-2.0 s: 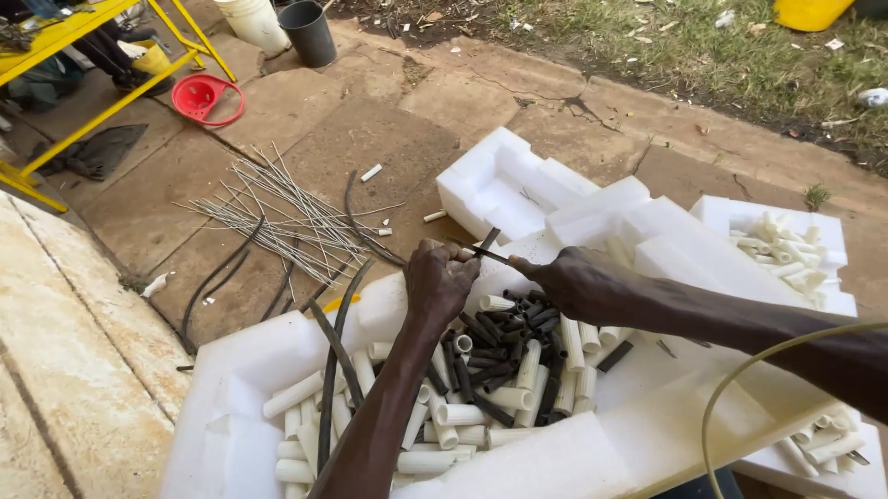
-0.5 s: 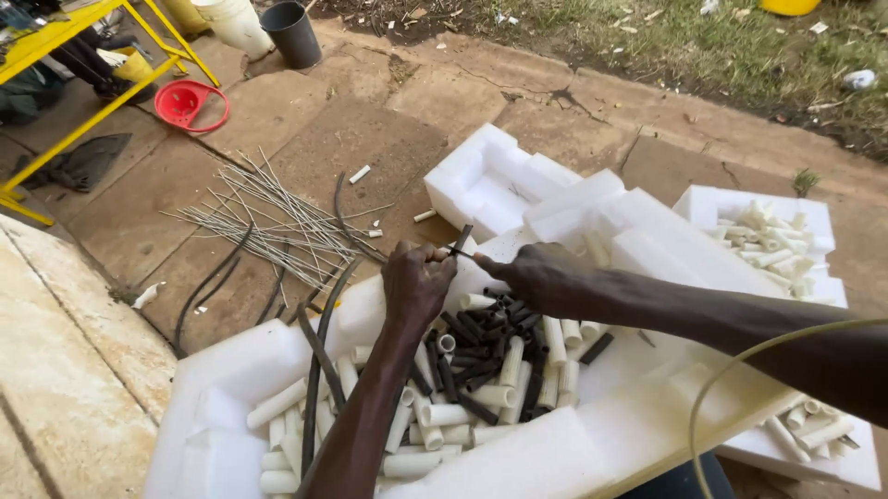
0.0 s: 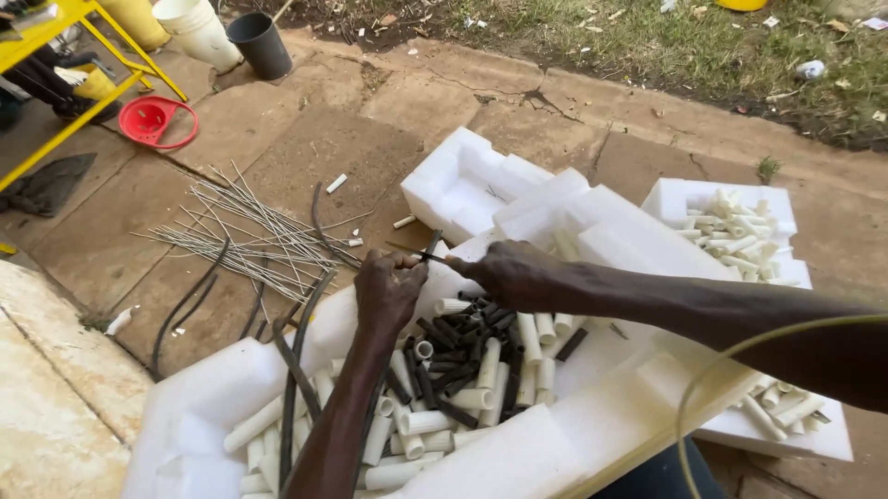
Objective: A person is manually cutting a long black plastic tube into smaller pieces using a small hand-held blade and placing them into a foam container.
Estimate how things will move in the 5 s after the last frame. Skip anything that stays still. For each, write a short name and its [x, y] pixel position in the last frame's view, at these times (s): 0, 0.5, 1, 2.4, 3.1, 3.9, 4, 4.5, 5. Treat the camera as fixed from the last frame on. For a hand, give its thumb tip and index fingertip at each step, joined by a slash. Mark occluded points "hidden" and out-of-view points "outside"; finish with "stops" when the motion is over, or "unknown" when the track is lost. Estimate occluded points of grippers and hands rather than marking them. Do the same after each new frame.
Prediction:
hacksaw blade: [438, 259] [426, 256] [419, 251] [460, 261] [416, 252] [480, 269] [505, 269] [386, 228] [406, 259]
long black tube: [426, 254] [425, 255] [426, 253] [434, 254] [423, 256] [414, 258] [411, 259] [389, 266] [383, 273]
left hand: [423, 270]/[419, 268] [422, 269]/[416, 264] [427, 266]/[420, 264] [433, 266]/[428, 264] [424, 267]/[419, 263] [417, 267]/[412, 264] [413, 268]/[411, 263] [393, 274]/[389, 273] [390, 271]/[389, 283]
right hand: [478, 281]/[450, 265] [468, 284]/[433, 262] [468, 279]/[436, 260] [489, 297]/[459, 271] [461, 281]/[428, 256] [532, 297]/[504, 290] [563, 296]/[534, 289] [416, 244]/[390, 233] [429, 276]/[425, 275]

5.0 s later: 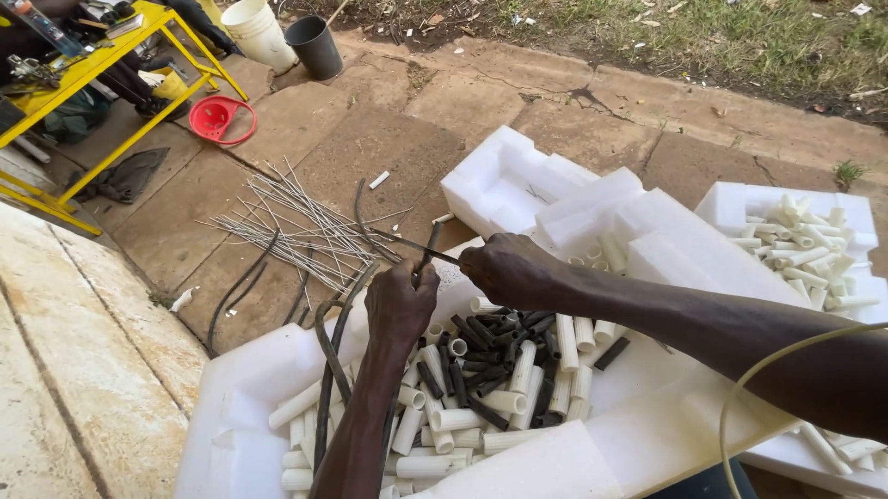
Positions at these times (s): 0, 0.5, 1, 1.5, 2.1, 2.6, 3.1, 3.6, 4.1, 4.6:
hacksaw blade: [444, 256] [446, 251] [447, 255] [460, 262] [463, 262] [464, 264] [461, 261] [446, 253] [449, 255] [455, 258]
long black tube: [420, 269] [426, 267] [431, 269] [431, 271] [440, 269] [431, 266] [434, 269] [427, 265] [423, 258] [416, 365]
left hand: [428, 267]/[426, 279] [431, 268]/[430, 276] [437, 268]/[432, 277] [437, 270]/[432, 279] [445, 274]/[436, 279] [438, 272]/[426, 278] [447, 272]/[435, 277] [436, 265]/[433, 272] [433, 263]/[441, 280] [441, 264]/[448, 286]
right hand: [465, 274]/[461, 273] [465, 269]/[473, 273] [462, 271]/[472, 273] [483, 282]/[491, 284] [482, 278]/[492, 286] [483, 285]/[497, 292] [475, 272]/[492, 288] [465, 269]/[479, 276] [457, 270]/[476, 280] [468, 278]/[482, 284]

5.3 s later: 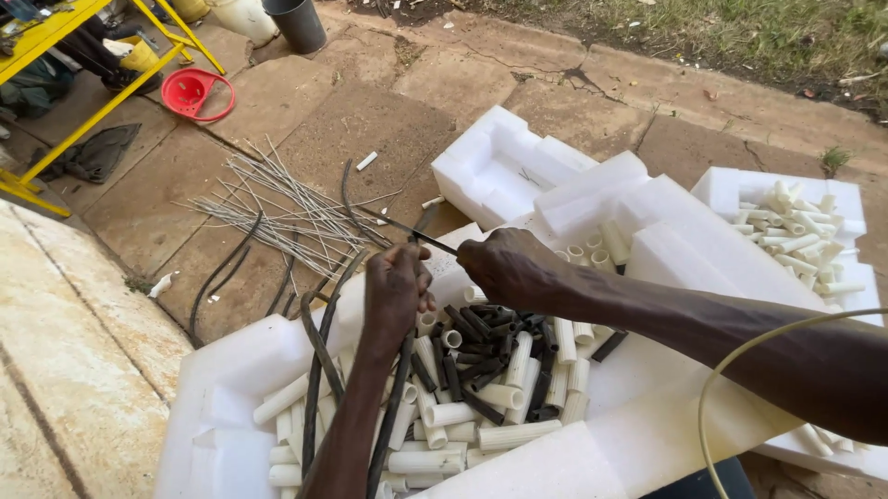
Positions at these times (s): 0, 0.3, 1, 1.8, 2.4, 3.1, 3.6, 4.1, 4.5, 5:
hacksaw blade: [444, 247] [442, 238] [454, 194] [489, 233] [482, 241] [478, 230] [476, 238] [492, 202] [490, 220] [457, 244]
long black tube: [405, 355] [417, 361] [424, 345] [417, 355] [416, 359] [397, 361] [415, 357] [456, 257] stops
short black tube piece: hidden hidden hidden hidden [469, 242] [504, 270] hidden hidden hidden hidden
left hand: [412, 250]/[430, 259] [438, 252]/[454, 262] [450, 253]/[477, 256] [454, 245]/[478, 263] [467, 253]/[476, 282] [431, 259]/[449, 272] [467, 275]/[473, 267] [457, 260]/[457, 257] [450, 264]/[444, 261] [456, 259]/[447, 262]
right hand: [461, 267]/[477, 275] [452, 263]/[467, 265] [464, 214]/[463, 217] [461, 245]/[470, 261] [472, 253]/[476, 267] [484, 249]/[473, 259] [463, 255]/[465, 264] [481, 216]/[479, 226] [495, 220]/[481, 222] [476, 257]/[454, 238]

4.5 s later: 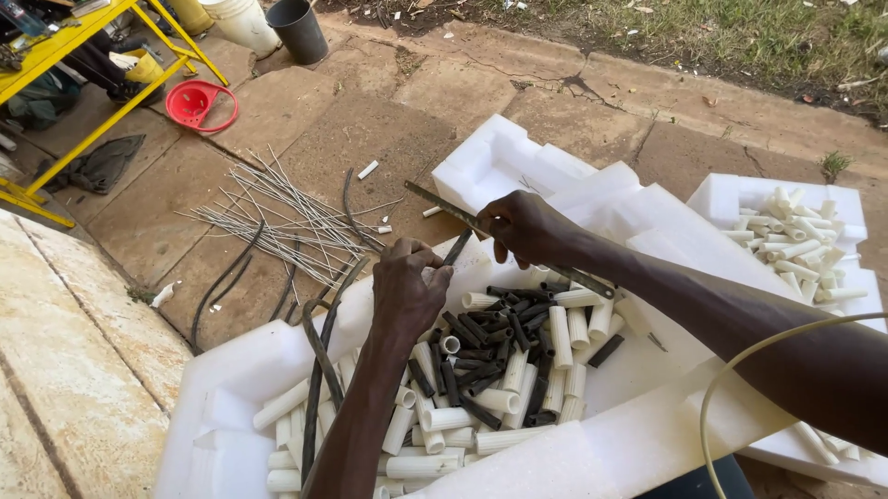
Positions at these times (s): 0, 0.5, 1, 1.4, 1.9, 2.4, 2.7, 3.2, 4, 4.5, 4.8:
hacksaw blade: [486, 229] [454, 252] [449, 250] [475, 262] [439, 254] [469, 259] [464, 262] [445, 253] [448, 251] [440, 248] [451, 250]
long black tube: [447, 263] [450, 260] [412, 362] [412, 366] [434, 273] [455, 259] [455, 256] stops
left hand: [447, 272]/[441, 269] [452, 268]/[444, 271] [458, 262]/[418, 253] [459, 269]/[425, 258] [450, 268]/[432, 265] [457, 273]/[446, 272] [453, 276]/[442, 268] [452, 274]/[443, 271] [457, 269]/[445, 273] [455, 267]/[443, 269] [459, 266]/[451, 266]
right hand: [491, 228]/[477, 231] [472, 266]/[451, 246] [480, 272]/[459, 260] [524, 287]/[502, 279] [487, 277]/[463, 266] [517, 286]/[493, 275] [511, 288]/[486, 275] [485, 275]/[469, 268] [482, 276]/[473, 271] [471, 271]/[461, 271] [472, 279]/[471, 283]

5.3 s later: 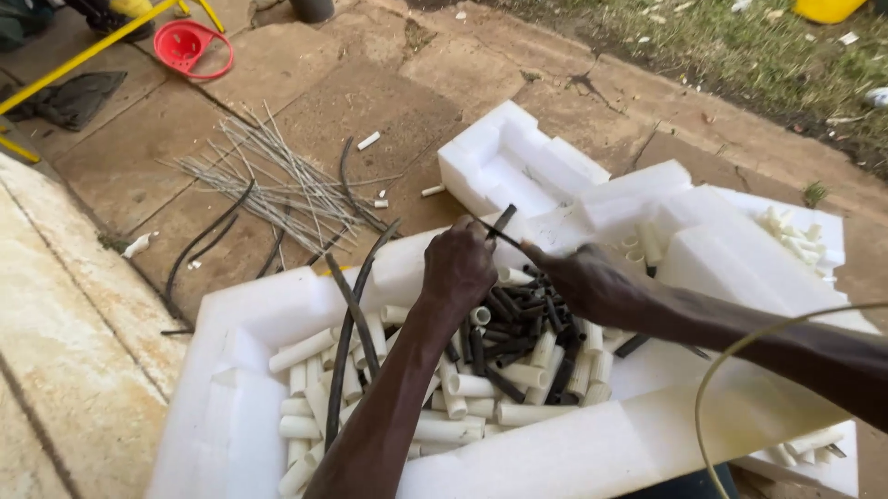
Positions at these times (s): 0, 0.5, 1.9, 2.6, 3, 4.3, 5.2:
hacksaw blade: [511, 241] [506, 242] [509, 248] [488, 235] [521, 253] [534, 259] [500, 239]
long black tube: [491, 233] [484, 234] [479, 236] [478, 233] [477, 235] [473, 232] [469, 224]
left hand: [492, 243]/[480, 245] [484, 244]/[472, 250] [478, 244]/[466, 247] [482, 243]/[472, 246] [479, 244]/[469, 249] [478, 243]/[458, 242] [464, 230]/[462, 240]
right hand: [556, 280]/[520, 243] [549, 277]/[522, 253] [552, 282]/[525, 261] [538, 272]/[513, 250] [562, 296]/[528, 265] [580, 292]/[544, 273] [544, 278]/[509, 244]

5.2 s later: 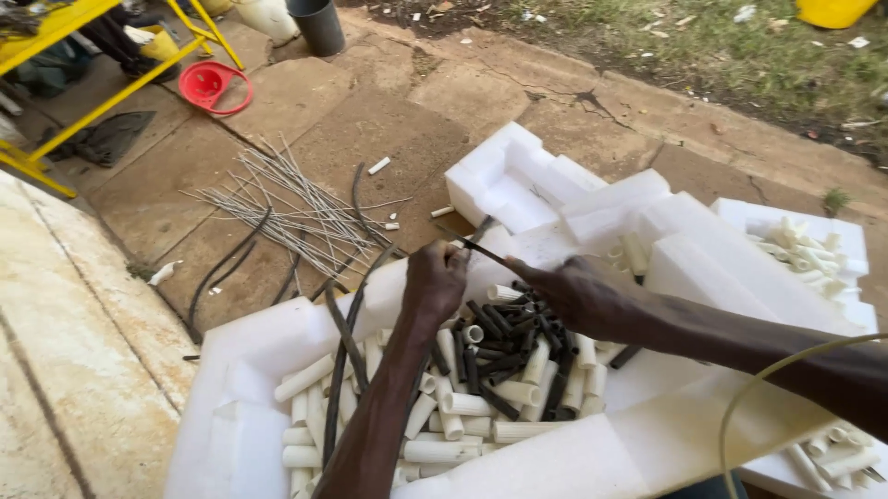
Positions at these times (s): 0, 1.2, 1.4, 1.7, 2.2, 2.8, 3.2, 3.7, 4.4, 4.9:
hacksaw blade: [497, 258] [515, 208] [484, 202] [511, 254] [484, 225] [471, 242] [486, 255] [480, 249] stops
long black tube: [469, 244] [424, 358] [422, 354] [428, 343] [423, 354] [425, 357] [430, 367] stops
left hand: [464, 250]/[463, 260] [473, 247]/[481, 254] [467, 243]/[474, 245] [461, 234]/[469, 237] [465, 250]/[468, 254] [465, 255]/[472, 271] [469, 256]/[474, 278] [472, 258]/[482, 272] stops
right hand: [542, 295]/[506, 263] [507, 225]/[500, 200] [480, 206]/[483, 217] [490, 227]/[492, 267] [488, 226]/[492, 238] [499, 263]/[482, 249] [516, 284]/[513, 282] [497, 267]/[511, 282] [513, 269]/[513, 281] [493, 268]/[488, 270]

